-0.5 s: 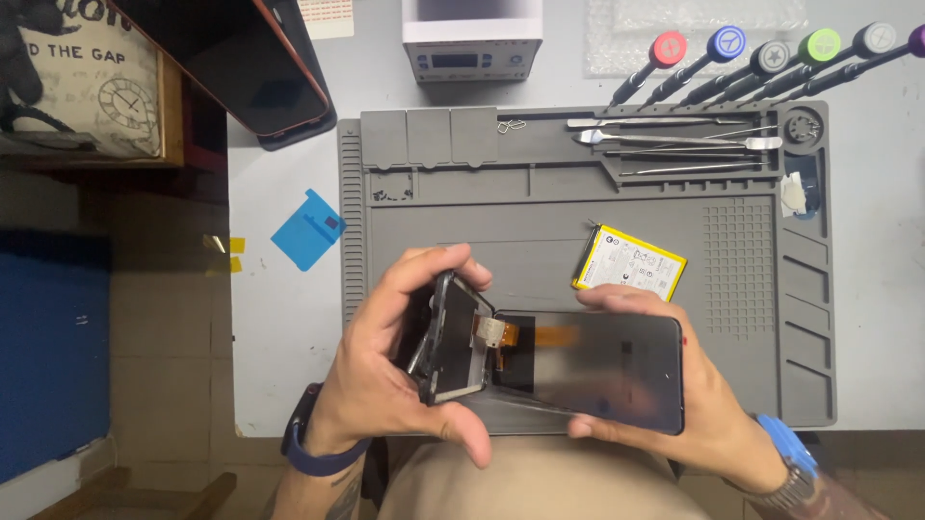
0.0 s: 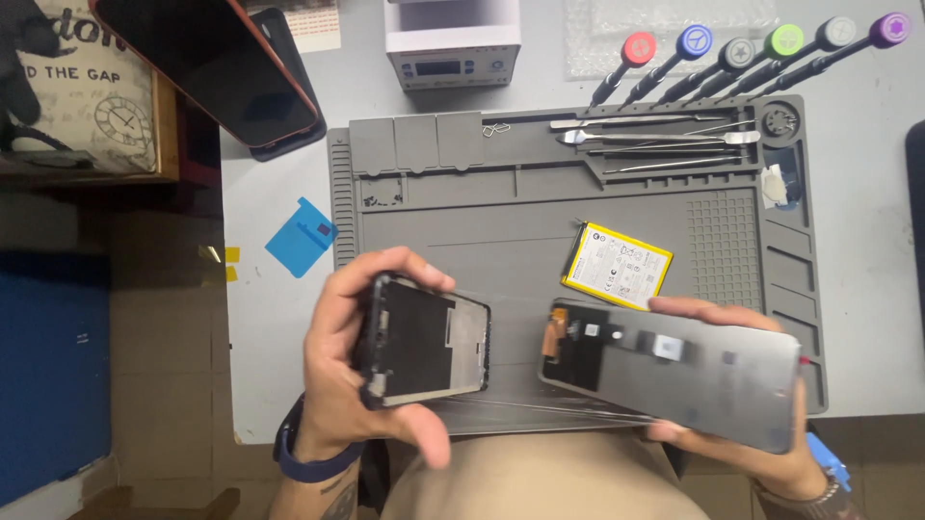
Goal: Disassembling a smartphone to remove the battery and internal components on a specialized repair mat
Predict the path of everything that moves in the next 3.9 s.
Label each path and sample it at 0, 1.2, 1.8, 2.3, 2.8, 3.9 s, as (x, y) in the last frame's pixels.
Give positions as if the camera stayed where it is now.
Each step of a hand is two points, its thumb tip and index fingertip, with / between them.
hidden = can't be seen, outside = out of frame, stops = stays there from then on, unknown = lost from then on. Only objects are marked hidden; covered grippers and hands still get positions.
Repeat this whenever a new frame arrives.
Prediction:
black phone frame: (426, 344) (465, 346) (474, 358) (497, 359) stops
phone display panel with flex cable: (669, 373) (770, 275) (728, 269) stops
crumpled white wipe: hidden (405, 292) (405, 292) (405, 292) (405, 292) (360, 250)
left hand: (431, 464)/(399, 259) (459, 428)/(417, 270) (480, 437)/(408, 305) (441, 467)/(385, 302) (249, 341)/(240, 321) (330, 273)/(334, 264)
right hand: (660, 431)/(710, 318) (917, 248)/(768, 231) (795, 244)/(773, 250) (820, 316)/(871, 229) unknown

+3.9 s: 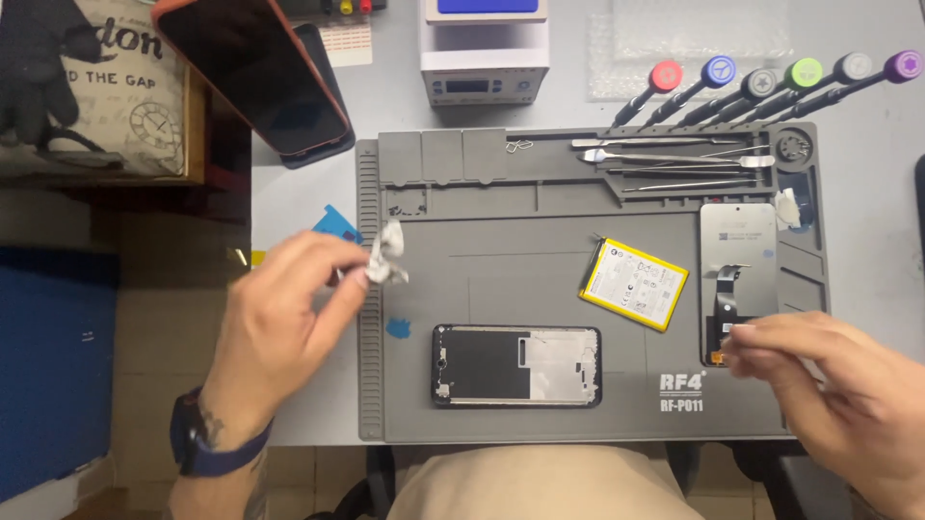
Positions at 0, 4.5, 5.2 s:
crumpled white wipe: (386, 254) (451, 276) (451, 276)
small yellow tape piece: (257, 257) hidden (430, 423)
left hand: (369, 274)/(371, 266) (396, 330)/(358, 341) (470, 410)/(453, 411)
right hand: (757, 349)/(734, 334) (746, 319)/(732, 305) (838, 436)/(841, 395)

